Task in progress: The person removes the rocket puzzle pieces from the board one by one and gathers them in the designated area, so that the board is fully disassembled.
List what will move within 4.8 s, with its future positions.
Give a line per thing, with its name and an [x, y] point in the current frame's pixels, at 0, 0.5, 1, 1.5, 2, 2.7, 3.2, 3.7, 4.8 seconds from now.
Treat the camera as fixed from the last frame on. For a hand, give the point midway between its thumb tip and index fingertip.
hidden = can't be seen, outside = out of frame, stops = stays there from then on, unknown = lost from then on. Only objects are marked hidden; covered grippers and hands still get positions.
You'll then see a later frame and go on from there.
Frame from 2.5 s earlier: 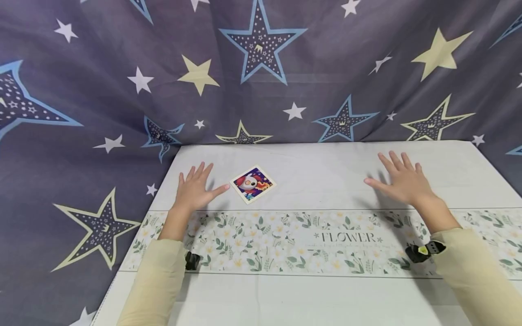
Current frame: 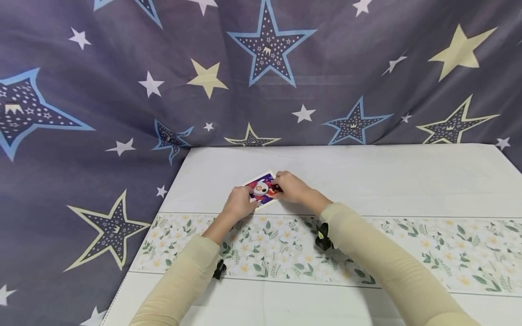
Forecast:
square puzzle board with cream frame: [263, 189] [268, 194] [276, 198] [285, 202] [296, 211] [303, 220] stops
left hand: [251, 197] [256, 201] [262, 201] [274, 205] [284, 214] [290, 223] [294, 223] stops
right hand: [267, 190] [272, 196] [279, 200] [288, 205] [299, 216] [307, 225] [311, 225] stops

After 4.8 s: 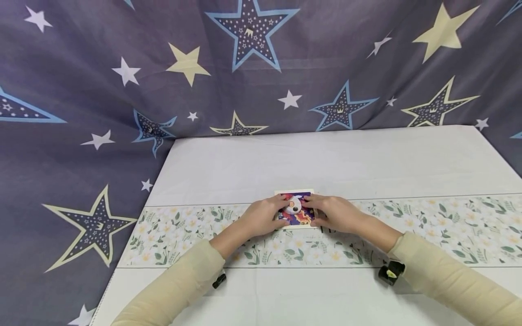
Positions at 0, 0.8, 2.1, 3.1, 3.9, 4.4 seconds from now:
right hand: [300, 213] [302, 212] [299, 199] stops

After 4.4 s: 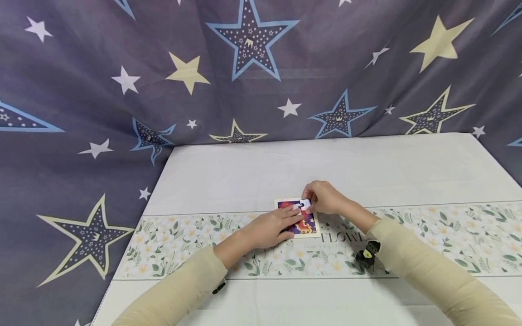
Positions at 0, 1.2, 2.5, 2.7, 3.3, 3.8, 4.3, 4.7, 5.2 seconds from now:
purple corner puzzle piece: [306, 204] [305, 204] [313, 204] [318, 204] [343, 201] [359, 202] [368, 202] [370, 201] [372, 200]
right hand: [300, 205] [300, 201] [309, 201] [315, 200] [339, 197] [354, 196] [365, 196] [366, 195] [368, 193]

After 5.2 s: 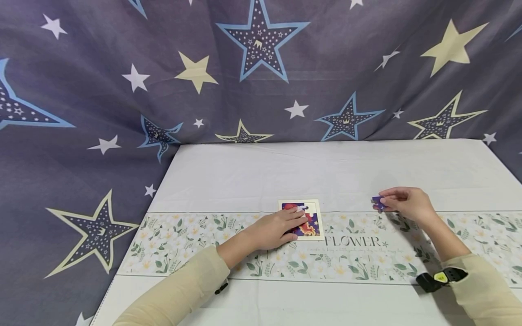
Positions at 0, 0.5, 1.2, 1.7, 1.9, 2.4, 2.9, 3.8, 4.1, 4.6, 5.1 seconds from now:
right hand: [374, 197] [376, 198] [377, 197] [377, 196] [370, 193] [333, 196] [307, 208] [302, 210] [302, 210] [302, 209] [298, 208]

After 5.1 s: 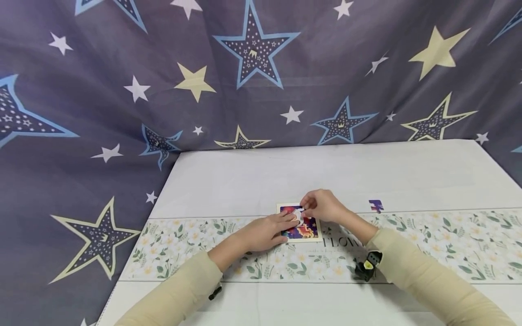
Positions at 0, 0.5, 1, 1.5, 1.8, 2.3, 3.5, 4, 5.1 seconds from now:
red, white and purple puzzle piece: [299, 211] [298, 210] [298, 210] [298, 210] [298, 210] [299, 209] [330, 203] [345, 202] [351, 206]
right hand: [296, 210] [296, 209] [294, 207] [294, 206] [294, 206] [294, 206] [329, 199] [345, 198] [350, 202]

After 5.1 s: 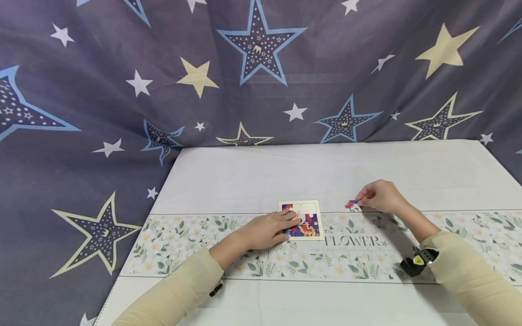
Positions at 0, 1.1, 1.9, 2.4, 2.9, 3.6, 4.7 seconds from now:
right hand: [352, 202] [350, 197] [299, 209] [293, 209] [293, 210] [289, 209] [283, 207]

